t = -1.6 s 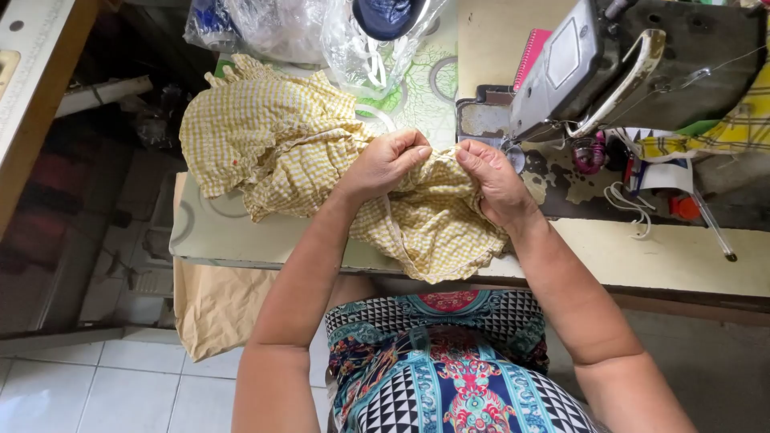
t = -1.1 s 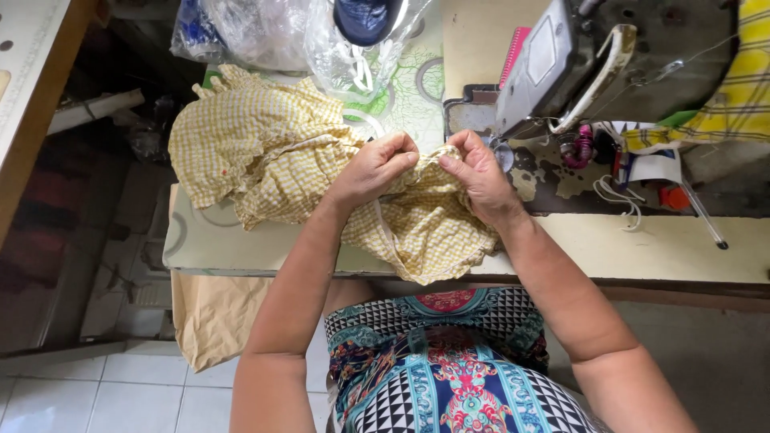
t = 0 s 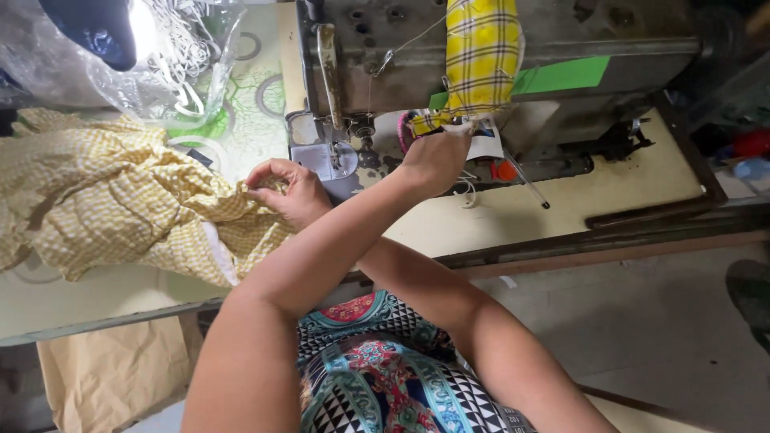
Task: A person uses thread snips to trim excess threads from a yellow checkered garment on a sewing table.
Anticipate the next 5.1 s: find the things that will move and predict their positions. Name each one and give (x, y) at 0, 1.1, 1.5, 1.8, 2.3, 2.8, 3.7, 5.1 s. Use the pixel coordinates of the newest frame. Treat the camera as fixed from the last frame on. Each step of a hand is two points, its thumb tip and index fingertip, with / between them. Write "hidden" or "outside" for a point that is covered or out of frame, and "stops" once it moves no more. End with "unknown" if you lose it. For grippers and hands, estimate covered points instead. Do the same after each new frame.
yellow checkered garment: (132, 202) (147, 196) (129, 198) (135, 194) (141, 195) (139, 194) (132, 195) (129, 198)
thread snips: hidden (332, 205) (210, 166) (197, 157) (213, 170) stops
left hand: (462, 152)/(454, 159) (307, 227)/(324, 184) (208, 198)/(206, 165) (207, 174)/(202, 146) (221, 179)/(212, 146) (217, 179)/(211, 147) (216, 179)/(209, 146) (211, 177)/(222, 170)
right hand: (246, 193)/(247, 183) (253, 170)/(260, 154) (231, 151)/(242, 135) (242, 151)/(252, 134) (252, 152)/(260, 137) (250, 155)/(257, 139) (241, 154)/(249, 136) (231, 167)/(235, 151)

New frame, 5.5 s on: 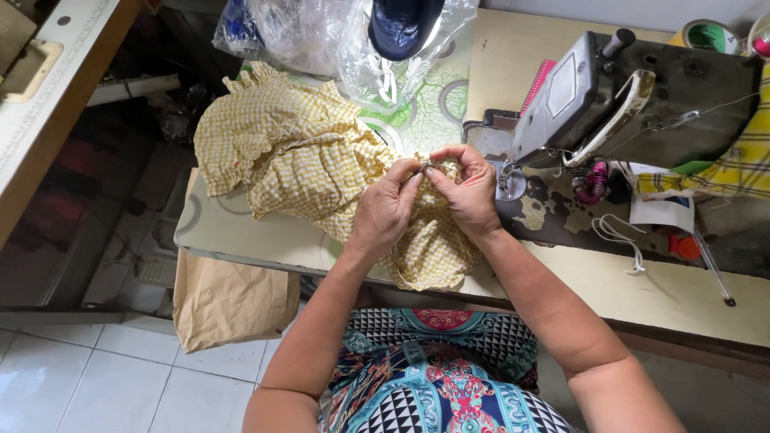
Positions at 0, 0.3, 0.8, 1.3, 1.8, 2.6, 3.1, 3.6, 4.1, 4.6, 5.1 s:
thread snips: (415, 173) (394, 165) (396, 155) (422, 175) (421, 176) (421, 174) (422, 175) (419, 176) (417, 173) (428, 170) (401, 166)
left hand: (416, 177)/(423, 170) (417, 170)/(413, 158) (416, 159)/(407, 135) (428, 189)/(425, 160) (428, 187)/(423, 160) (427, 179)/(425, 163) (423, 180)/(426, 168) (421, 181)/(425, 168) (419, 184)/(421, 170) (418, 183)/(419, 168) (417, 177)/(419, 175)

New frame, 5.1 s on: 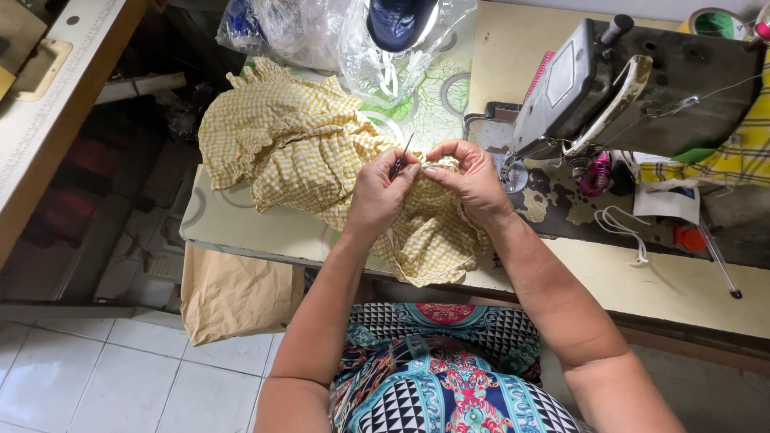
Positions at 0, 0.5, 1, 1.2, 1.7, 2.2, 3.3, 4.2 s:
thread snips: (401, 159) (409, 169) (417, 177) stops
left hand: (417, 169)/(419, 168) (415, 178)/(413, 154) (422, 189)/(419, 163) (422, 188)/(419, 162) (423, 186)/(420, 162) (425, 183)/(423, 163) stops

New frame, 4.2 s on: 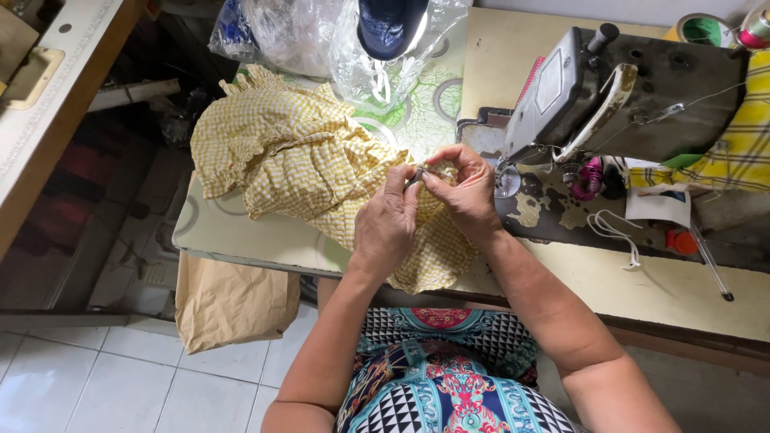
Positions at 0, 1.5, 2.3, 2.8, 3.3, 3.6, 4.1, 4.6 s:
thread snips: (413, 178) (393, 164) (394, 168) (408, 165) (398, 165) (392, 165) (392, 155) (404, 185)
left hand: (417, 184)/(415, 175) (414, 171)/(412, 166) (411, 172)/(412, 175) (421, 172)/(418, 173) (415, 175)/(418, 175) (412, 173)/(409, 165) (404, 170)/(404, 170) (411, 173)/(410, 174)
right hand: (419, 172)/(432, 158) (421, 169)/(424, 155) (419, 173)/(419, 169) (423, 172)/(427, 174) (423, 172)/(424, 169) (417, 182)/(421, 163) (444, 170)/(446, 183) (423, 215)/(420, 211)

